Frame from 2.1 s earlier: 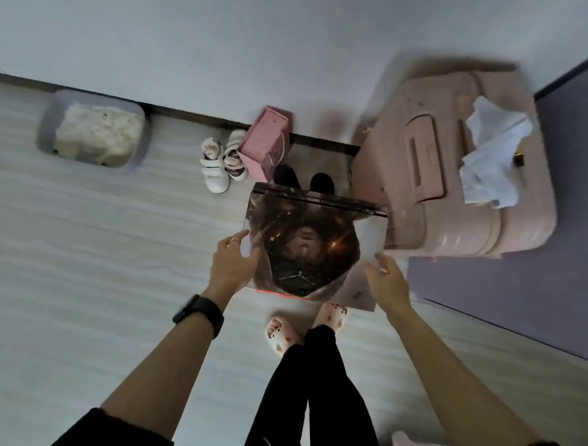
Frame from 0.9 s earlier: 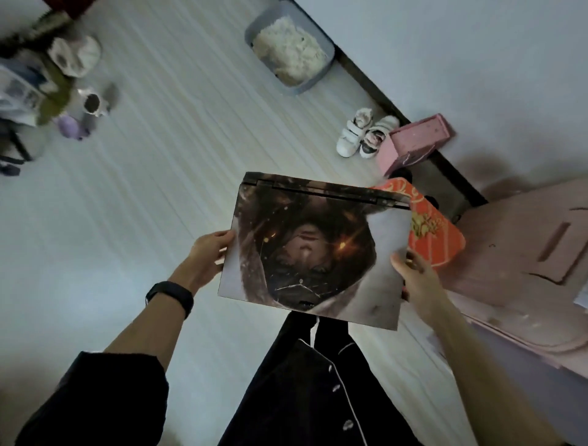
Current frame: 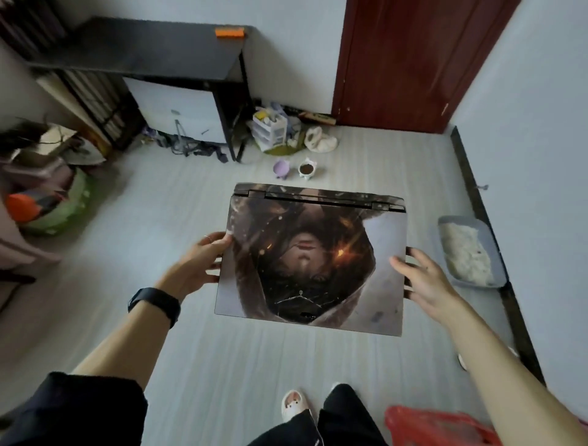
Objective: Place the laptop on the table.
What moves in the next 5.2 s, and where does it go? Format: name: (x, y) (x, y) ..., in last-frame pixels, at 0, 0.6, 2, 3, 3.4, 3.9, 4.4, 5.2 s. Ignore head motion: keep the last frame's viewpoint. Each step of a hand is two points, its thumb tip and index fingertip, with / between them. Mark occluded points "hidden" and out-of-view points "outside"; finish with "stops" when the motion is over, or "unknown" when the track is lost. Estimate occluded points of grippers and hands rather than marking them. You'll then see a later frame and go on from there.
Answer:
laptop with printed portrait lid: (312, 257) (227, 185) (138, 71) (123, 54) (137, 56) (143, 56) (146, 58) (141, 50)
left hand: (233, 234)/(239, 241) (146, 175)/(152, 180) (74, 47)/(78, 53) (74, 31)/(78, 34) (99, 33)/(102, 37) (108, 36)/(109, 37) (111, 37)/(112, 42) (104, 50)/(109, 41)
right hand: (391, 258)/(392, 250) (274, 147)/(275, 145) (160, 37)/(164, 38) (139, 28)/(151, 35) (156, 40)/(160, 42) (159, 42)/(169, 48) (161, 44)/(169, 50) (143, 52)/(159, 48)

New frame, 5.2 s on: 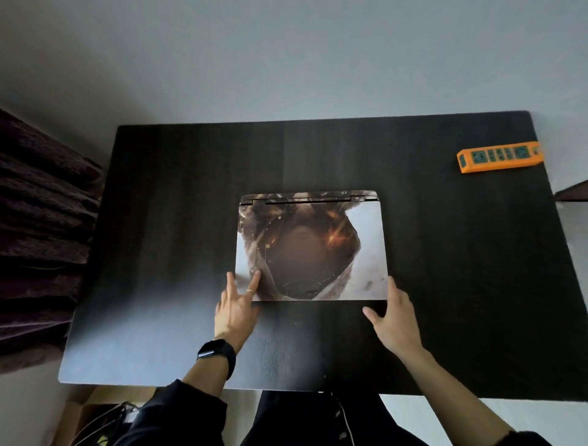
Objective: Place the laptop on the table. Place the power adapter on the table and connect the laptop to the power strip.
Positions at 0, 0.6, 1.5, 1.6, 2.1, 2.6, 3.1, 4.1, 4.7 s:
laptop with printed portrait lid: (311, 245) (314, 233) (316, 212) (317, 213) (314, 219) stops
left hand: (256, 304)/(255, 269) (256, 286)/(260, 252) (261, 263)/(260, 234) (263, 266)/(260, 236) (289, 329)/(281, 297) outside/(254, 411) outside outside outside
right hand: (365, 308)/(389, 278) (368, 285)/(393, 258) (363, 264)/(392, 243) (363, 267)/(393, 244) (362, 320)/(373, 291) (301, 404)/(284, 392) outside outside (136, 429)/(154, 401)

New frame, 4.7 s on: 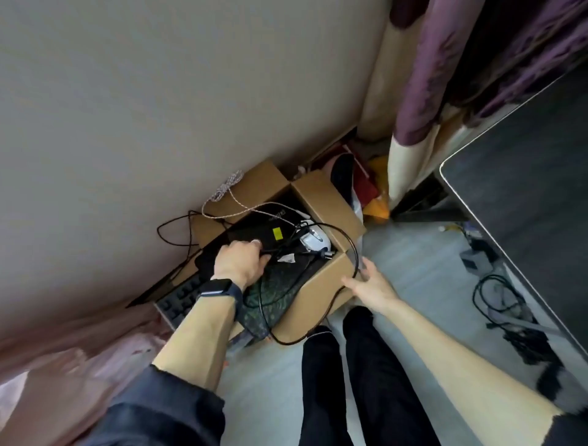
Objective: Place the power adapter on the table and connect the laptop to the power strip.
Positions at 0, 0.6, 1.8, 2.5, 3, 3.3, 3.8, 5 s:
black power adapter with cables: (264, 237) (245, 252) hidden hidden hidden hidden hidden outside
left hand: (267, 255)/(257, 246) (119, 202)/(111, 272) unknown
right hand: (339, 276)/(356, 261) (375, 303)/(381, 345) unknown

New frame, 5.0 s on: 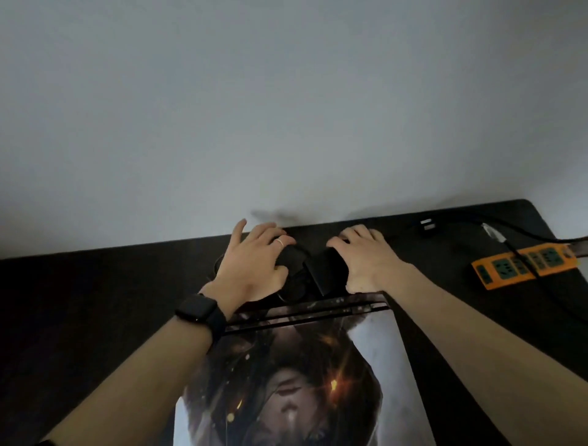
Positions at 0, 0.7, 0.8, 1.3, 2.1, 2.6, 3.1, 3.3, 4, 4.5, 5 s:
laptop with printed portrait lid: (299, 391) (299, 391) (299, 391) (299, 391) (299, 391) (299, 391) (299, 391) (299, 391) (304, 400) (307, 413) (307, 428)
black power adapter with cables: (329, 270) (357, 262) (356, 255) (343, 248) (365, 235) (364, 237) (362, 236) (363, 236) (363, 237) (365, 236) (366, 242)
left hand: (279, 267)/(292, 241) (232, 238)/(243, 220) (220, 228)/(220, 219) (195, 229)/(190, 232) (255, 243)/(246, 219) (273, 251)/(257, 250) (229, 286)/(213, 291) (230, 290)/(215, 289) (311, 337)/(279, 318) (322, 348)/(292, 318) (327, 366)/(295, 331)
right hand: (346, 285)/(328, 241) (353, 281)/(359, 237) (349, 272)/(357, 231) (340, 271)/(338, 225) (307, 308)/(294, 294) (351, 282)/(349, 276) (329, 271)/(327, 268) (305, 281)/(302, 282) (310, 265)/(309, 267) (323, 277)/(312, 272) (326, 297)/(314, 294)

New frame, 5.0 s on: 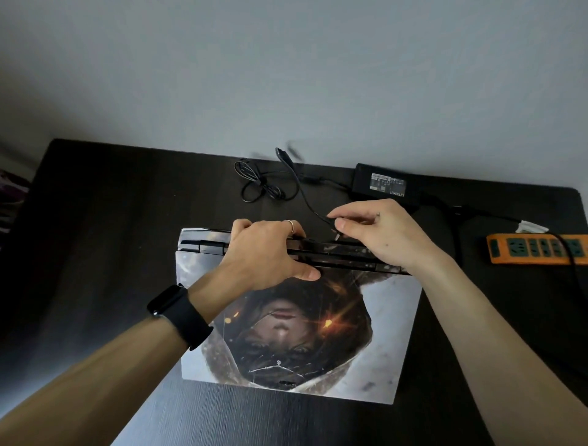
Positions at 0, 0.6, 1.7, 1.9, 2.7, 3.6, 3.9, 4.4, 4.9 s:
laptop with printed portrait lid: (296, 318) (297, 316) (298, 307) (303, 294) stops
black power adapter with cables: (387, 187) (386, 187) (387, 187) (387, 187) (387, 187) (405, 189) (425, 193) (413, 192) (405, 190)
left hand: (322, 270)/(302, 242) (324, 268)/(305, 238) (305, 231)/(299, 220) (312, 238)/(306, 213) (401, 259)/(395, 241) (483, 217)/(495, 215) (493, 234)/(499, 223) (513, 237)/(509, 236) (505, 246)/(501, 241)
right hand: (335, 220)/(325, 214) (334, 268)/(325, 217) (341, 269)/(382, 245) (340, 268)/(381, 245) (471, 289)/(493, 268) (562, 283)/(573, 268) (522, 309)/(498, 306) (519, 285)/(547, 262) (502, 276)/(546, 255)

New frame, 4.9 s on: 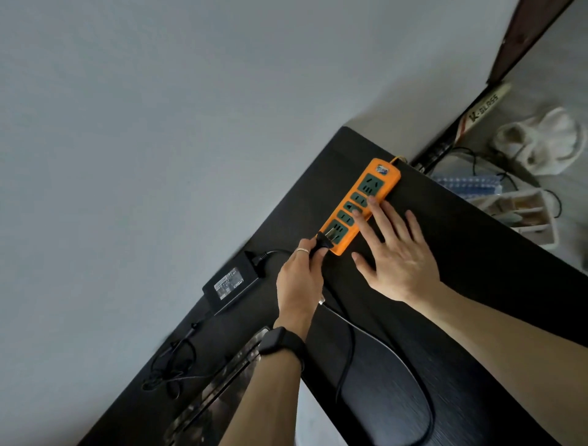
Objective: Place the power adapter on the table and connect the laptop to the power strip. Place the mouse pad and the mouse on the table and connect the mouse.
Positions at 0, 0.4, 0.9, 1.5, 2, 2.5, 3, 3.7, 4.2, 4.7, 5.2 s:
left hand: (321, 248)/(318, 244) (323, 242)/(318, 237) (326, 237)/(321, 227) (339, 227)/(333, 218) (340, 226)/(333, 215) (346, 221)/(332, 222) (347, 349)/(335, 350) (346, 397)/(344, 379) outside outside unknown
right hand: (358, 254)/(362, 209) (359, 252)/(363, 208) (360, 254)/(363, 210) (359, 252)/(364, 209) (359, 251)/(364, 208) (359, 252)/(365, 209) (403, 374)/(411, 359) (442, 353)/(455, 320) outside outside unknown

